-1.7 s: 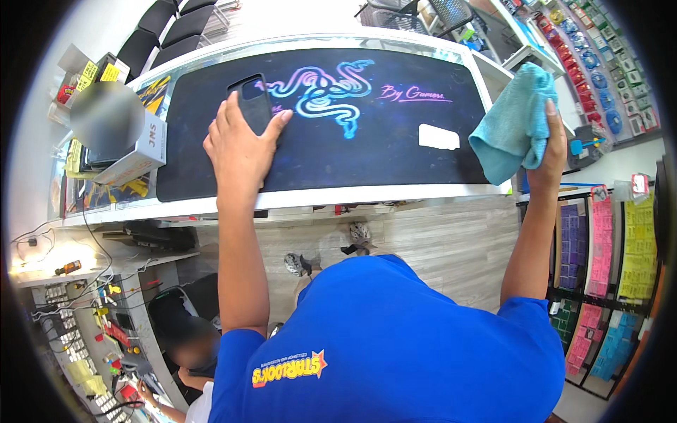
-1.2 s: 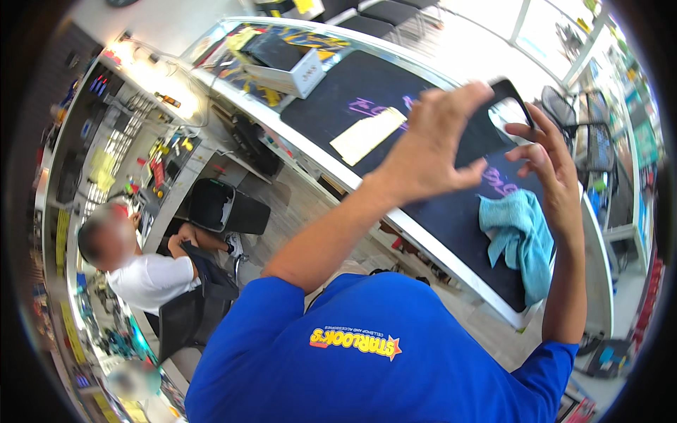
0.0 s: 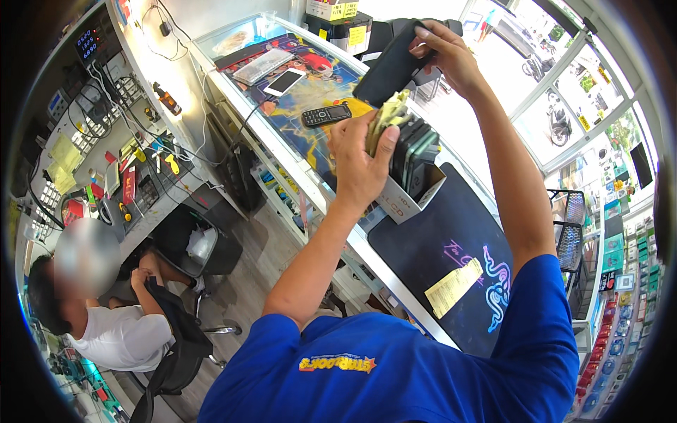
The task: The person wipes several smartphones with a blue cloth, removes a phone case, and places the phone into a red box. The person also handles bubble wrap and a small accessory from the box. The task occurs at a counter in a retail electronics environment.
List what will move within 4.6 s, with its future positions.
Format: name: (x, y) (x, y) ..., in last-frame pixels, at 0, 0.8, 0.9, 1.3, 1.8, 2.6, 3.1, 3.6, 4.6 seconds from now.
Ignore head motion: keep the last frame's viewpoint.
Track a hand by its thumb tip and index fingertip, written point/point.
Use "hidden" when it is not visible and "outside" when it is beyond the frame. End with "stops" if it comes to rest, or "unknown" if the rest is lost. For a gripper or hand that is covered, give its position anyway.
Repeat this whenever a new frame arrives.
light blue cloth: (532, 359) (532, 359) (532, 359) (532, 359) (546, 357) (536, 348) stops
small white paper: (513, 360) (513, 360) (513, 360) (513, 360) (513, 360) (534, 349) (480, 294) (433, 237) (419, 193)
white JMS box of phones: (410, 174) (386, 162) stops
left hand: (399, 133)/(378, 116) (355, 127)/(324, 103) (364, 123)/(327, 99) (461, 223)/(459, 201) (502, 351)/(514, 333) (519, 349)/(534, 351) (473, 281)/(464, 272) (410, 230)/(409, 229) (420, 276)/(417, 271)
right hand: (419, 30)/(409, 31) (350, 66)/(342, 78) (391, 78)/(362, 66) (557, 268)/(561, 247) (561, 351)/(562, 340) (529, 358)/(522, 340) (476, 316)/(468, 287) (446, 219)/(437, 211) (436, 162)/(428, 152)

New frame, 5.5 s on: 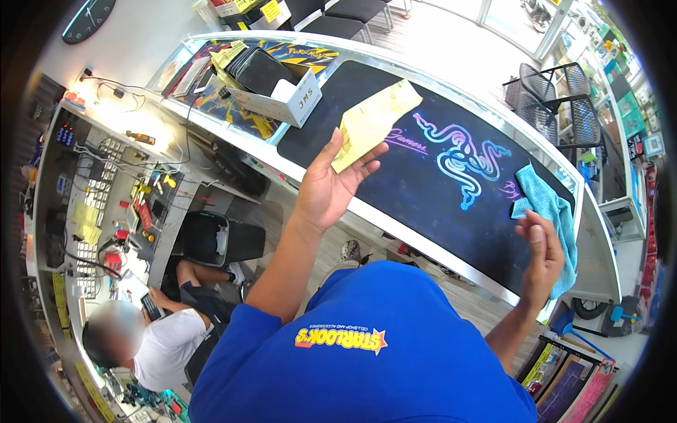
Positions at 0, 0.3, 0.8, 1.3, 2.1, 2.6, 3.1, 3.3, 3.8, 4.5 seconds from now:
yellow paper slip: (374, 124) (420, 200) (233, 233) (226, 251) hidden hidden hidden hidden hidden hidden
red Kylin box: hidden hidden hidden (23, 235) (23, 235) (23, 235) (23, 235) (23, 235) (23, 235) (29, 222)
left hand: (335, 131)/(368, 125) (386, 206)/(400, 189) (222, 223)/(239, 213) (217, 250)/(228, 248) (276, 238)/(283, 235) (204, 187)/(211, 180) (66, 222)/(65, 214) (86, 194)/(75, 188) (55, 205)/(48, 210) (24, 228)/(23, 226)
right hand: (535, 227)/(528, 213) (407, 218)/(407, 181) (260, 257)/(248, 237) (188, 255)/(189, 240) (217, 229)/(219, 220) (269, 178)/(274, 188) (260, 174)/(262, 181) (250, 157)/(250, 167) (219, 175)/(220, 185) (139, 172)/(147, 176)

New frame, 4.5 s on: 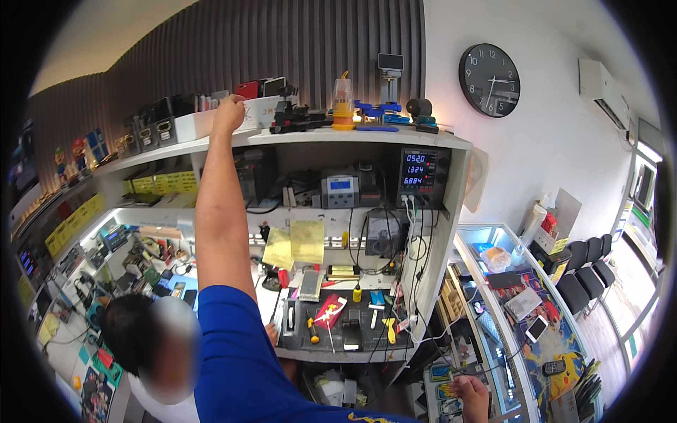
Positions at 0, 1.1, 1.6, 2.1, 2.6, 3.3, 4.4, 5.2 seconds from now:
red Kylin box: (250, 111) (229, 117) (216, 119) (200, 130) (243, 187) hidden hidden hidden
phone stack topped by a red phone: (248, 90) (218, 92) (210, 92) (183, 95) (206, 142) hidden hidden hidden
stack of black and blue phones: hidden (238, 90) (228, 90) (209, 90) (254, 124) hidden hidden hidden
opened phone with bubble wrap: hidden hidden (244, 89) (235, 85) (307, 110) hidden hidden hidden
left hand: (239, 101)/(240, 98) (234, 119)/(197, 109) (218, 121)/(177, 115) (194, 130)/(158, 121) (211, 205)/(190, 165) outside (585, 392)/(577, 369) (589, 371)/(585, 358)
right hand: (470, 371)/(460, 374) (455, 353)/(448, 359) (356, 280)/(349, 287) (232, 114)/(214, 130) (281, 170)/(287, 168) unknown

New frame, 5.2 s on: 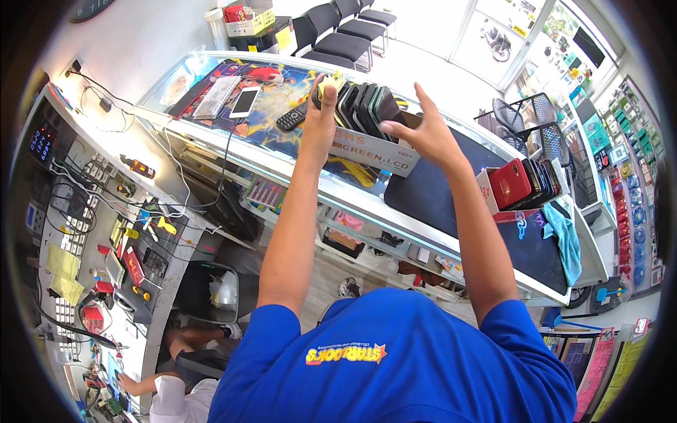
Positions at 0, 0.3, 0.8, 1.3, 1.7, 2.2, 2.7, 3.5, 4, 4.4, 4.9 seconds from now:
white JMS box of phones: (370, 135) (375, 131) (375, 116) (59, 247) hidden hidden hidden hidden hidden hidden hidden
left hand: (325, 88)/(328, 80) (339, 97)/(339, 96) (352, 141)/(303, 75) unknown
right hand: (379, 133)/(416, 89) (392, 160)/(426, 114) (419, 155)/(411, 96) (67, 309)/(50, 138) unknown

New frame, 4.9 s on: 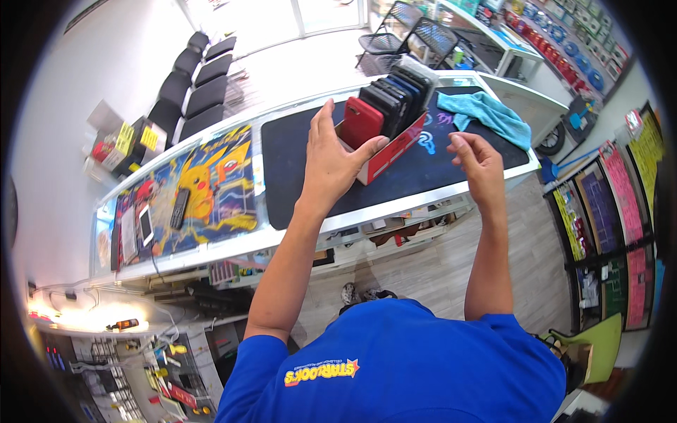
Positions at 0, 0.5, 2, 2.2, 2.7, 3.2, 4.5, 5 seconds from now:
phone stack topped by a red phone: (365, 119) (365, 123) (273, 101) (260, 139) (269, 142) (277, 145) stops
stack of black and blue phones: (397, 95) (390, 98) (381, 117) (381, 117) (381, 117) (387, 97) (221, 165) (206, 175)
opened phone with bubble wrap: (417, 76) (409, 81) (420, 80) (420, 80) (420, 80) (415, 84) (407, 88) (416, 79)
left hand: (377, 139)/(332, 106) (382, 145)/(336, 109) (272, 77)/(259, 73) (283, 132)/(250, 109) (352, 115)/(301, 79) (411, 117)/(376, 74) (235, 171)/(210, 150) (224, 173)/(199, 159)
right hand: (456, 138)/(451, 135) (462, 119)/(469, 93) (458, 84)/(428, 59) (467, 84)/(444, 68) (447, 108)/(433, 87) (417, 121)/(387, 87) (407, 111)/(381, 77) (420, 69)/(394, 49)

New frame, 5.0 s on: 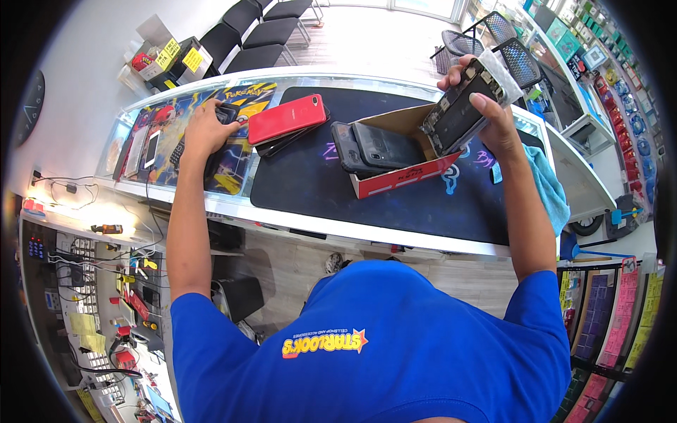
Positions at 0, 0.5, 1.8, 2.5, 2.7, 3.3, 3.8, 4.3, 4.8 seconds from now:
stack of black and blue phones: (217, 122) (207, 148) stops
opened phone with bubble wrap: (465, 108) (458, 82) (304, 165) (319, 154) stops
blue Vivo phone with cracked screen: (383, 147) (383, 147) (428, 118) (461, 86) (423, 50) (274, 129) (267, 138) (259, 147) (321, 118)
dark gray phone: (346, 148) (346, 148) (346, 148) (346, 148) (346, 148) (346, 148) (369, 159) (376, 158) (393, 157)
left hand: (237, 125)/(218, 102) (242, 98)/(227, 78) (352, 172)/(328, 123) (454, 137)/(428, 63) (421, 91)/(411, 52) (235, 127)/(309, 99) (230, 131)/(294, 111) (218, 148)/(286, 118) (261, 97)/(356, 88)
right hand: (477, 97)/(458, 59) (476, 57)/(450, 25) (452, 118)/(421, 69) (499, 87)/(455, 40) (502, 71)/(461, 37) (463, 130)/(455, 116) (413, 166)/(392, 139) (420, 162)/(405, 145) (412, 139)/(404, 122)

